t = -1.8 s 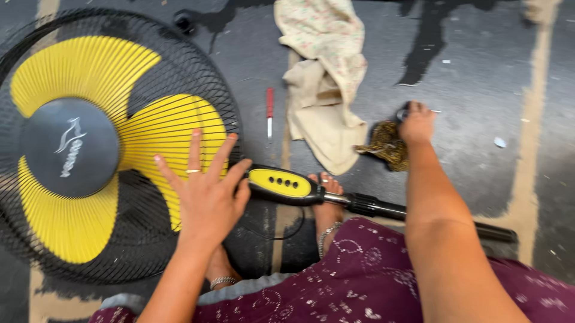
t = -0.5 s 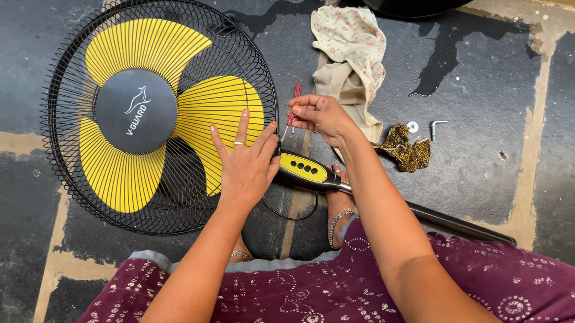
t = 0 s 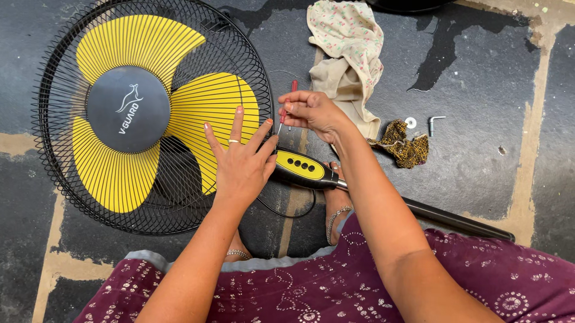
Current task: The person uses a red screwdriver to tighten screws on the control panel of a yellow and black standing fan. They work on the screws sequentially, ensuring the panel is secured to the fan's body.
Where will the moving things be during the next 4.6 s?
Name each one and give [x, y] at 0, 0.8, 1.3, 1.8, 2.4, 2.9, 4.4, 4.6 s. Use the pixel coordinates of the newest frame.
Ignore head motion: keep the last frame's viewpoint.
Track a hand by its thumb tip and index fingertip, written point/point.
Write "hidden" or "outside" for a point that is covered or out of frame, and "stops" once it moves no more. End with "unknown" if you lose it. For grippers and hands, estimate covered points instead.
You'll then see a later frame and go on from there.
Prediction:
right hand: [286, 105]/[281, 102] [274, 107]/[276, 105] [284, 105]/[279, 101] [278, 108]/[278, 104] [286, 104]/[285, 103] [282, 103]/[274, 102] [281, 107]/[280, 103] [289, 104]/[284, 101]

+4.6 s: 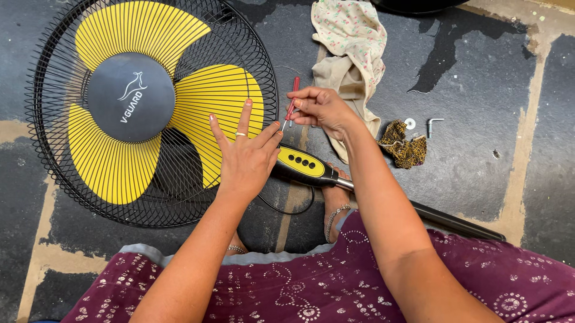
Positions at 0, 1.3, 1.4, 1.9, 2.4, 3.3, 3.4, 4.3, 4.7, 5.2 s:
left hand: [277, 153]/[279, 136] [276, 152]/[279, 133] [277, 152]/[279, 132] [277, 150]/[280, 125] [275, 150]/[278, 135] [276, 149]/[275, 128] [275, 149]/[274, 126] [275, 151]/[274, 126] [276, 150]/[276, 133] [276, 148]/[278, 131]
right hand: [295, 101]/[290, 98] [293, 103]/[291, 103] [292, 101]/[291, 102] [291, 100]/[294, 99] [285, 101]/[284, 106] [282, 95]/[283, 98] [281, 97]/[285, 99] [286, 97]/[285, 99] [285, 97]/[282, 103] [298, 101]/[289, 97]

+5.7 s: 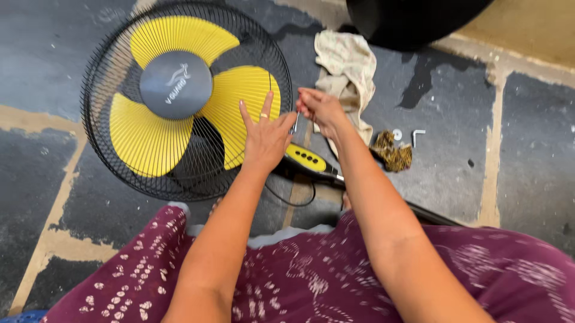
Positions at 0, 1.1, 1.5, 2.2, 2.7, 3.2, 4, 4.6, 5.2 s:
right hand: [305, 92]/[300, 90] [306, 102]/[302, 104] [301, 102]/[300, 105] [296, 103]/[292, 101] [292, 108]/[294, 100] [297, 101]/[297, 100] [304, 109]/[298, 104] [300, 110]/[299, 112] [295, 100]/[296, 108]

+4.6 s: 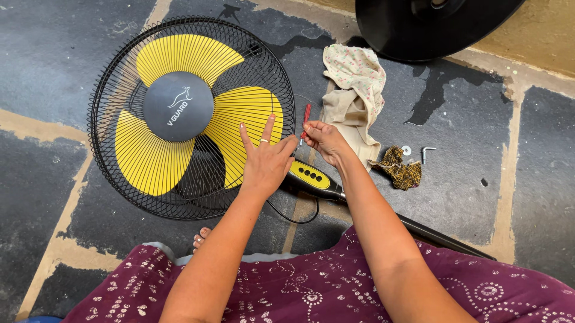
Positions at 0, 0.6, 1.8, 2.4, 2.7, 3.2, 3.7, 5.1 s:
left hand: [291, 158]/[294, 138] [292, 165]/[294, 136] [283, 158]/[291, 144] [283, 156]/[289, 146] [283, 156]/[289, 145] [285, 159]/[290, 148] [285, 160]/[290, 149] [284, 162]/[288, 154]
right hand: [305, 126]/[303, 128] [300, 116]/[301, 124] [303, 119]/[299, 112] [299, 119]/[298, 112] [301, 119]/[299, 114] [301, 119]/[295, 115] [301, 118]/[297, 117] [305, 119]/[301, 116]

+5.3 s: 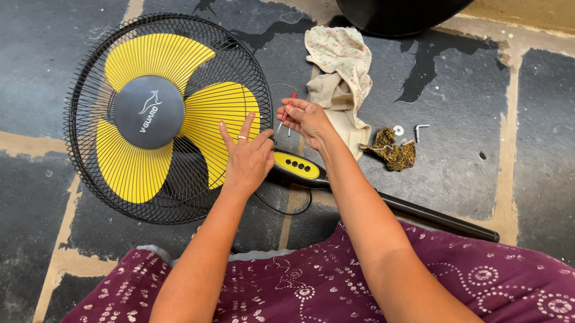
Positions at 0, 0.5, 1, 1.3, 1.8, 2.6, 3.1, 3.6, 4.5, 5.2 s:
red-handled screwdriver: [283, 118] [281, 121] [281, 123] [280, 122] [280, 118] [278, 145] [274, 158] [271, 161] [272, 161] [278, 172]
yellow and black standing fan: [187, 121] [187, 122] [188, 122] [189, 121] [181, 123] [198, 116] [199, 124] [198, 124] [180, 126] [180, 126]
left hand: [269, 153]/[270, 148] [269, 153]/[269, 149] [269, 153]/[269, 148] [270, 151]/[270, 148] [263, 163]/[262, 157] [260, 189]/[260, 189] [261, 192]/[262, 191] [261, 193]/[268, 181] [271, 228]/[265, 228] [313, 281]/[310, 275]
right hand: [287, 107]/[282, 103] [284, 111]/[277, 106] [284, 111]/[278, 107] [284, 110]/[280, 104] [282, 104]/[279, 101] [284, 141]/[282, 136] [278, 157]/[275, 153] [277, 162]/[273, 157] [277, 161]/[275, 158] [283, 171]/[280, 165]

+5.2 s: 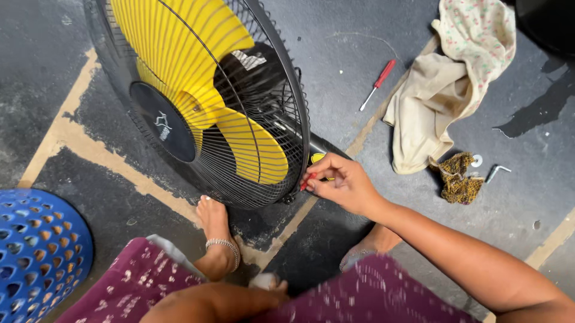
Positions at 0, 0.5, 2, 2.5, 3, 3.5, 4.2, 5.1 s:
red-handled screwdriver: [308, 182] [302, 111] [301, 118] [306, 123] [305, 122] [305, 121] [302, 125] [297, 129]
left hand: [296, 280]/[294, 269] [294, 146]/[286, 140] [290, 148]/[297, 146] stops
right hand: [314, 184]/[313, 175] [305, 107]/[308, 101] [293, 122]/[307, 115] [303, 127]/[310, 112] [301, 125]/[300, 119] [301, 124]/[300, 119] [303, 124]/[303, 122] [301, 117]/[303, 108]

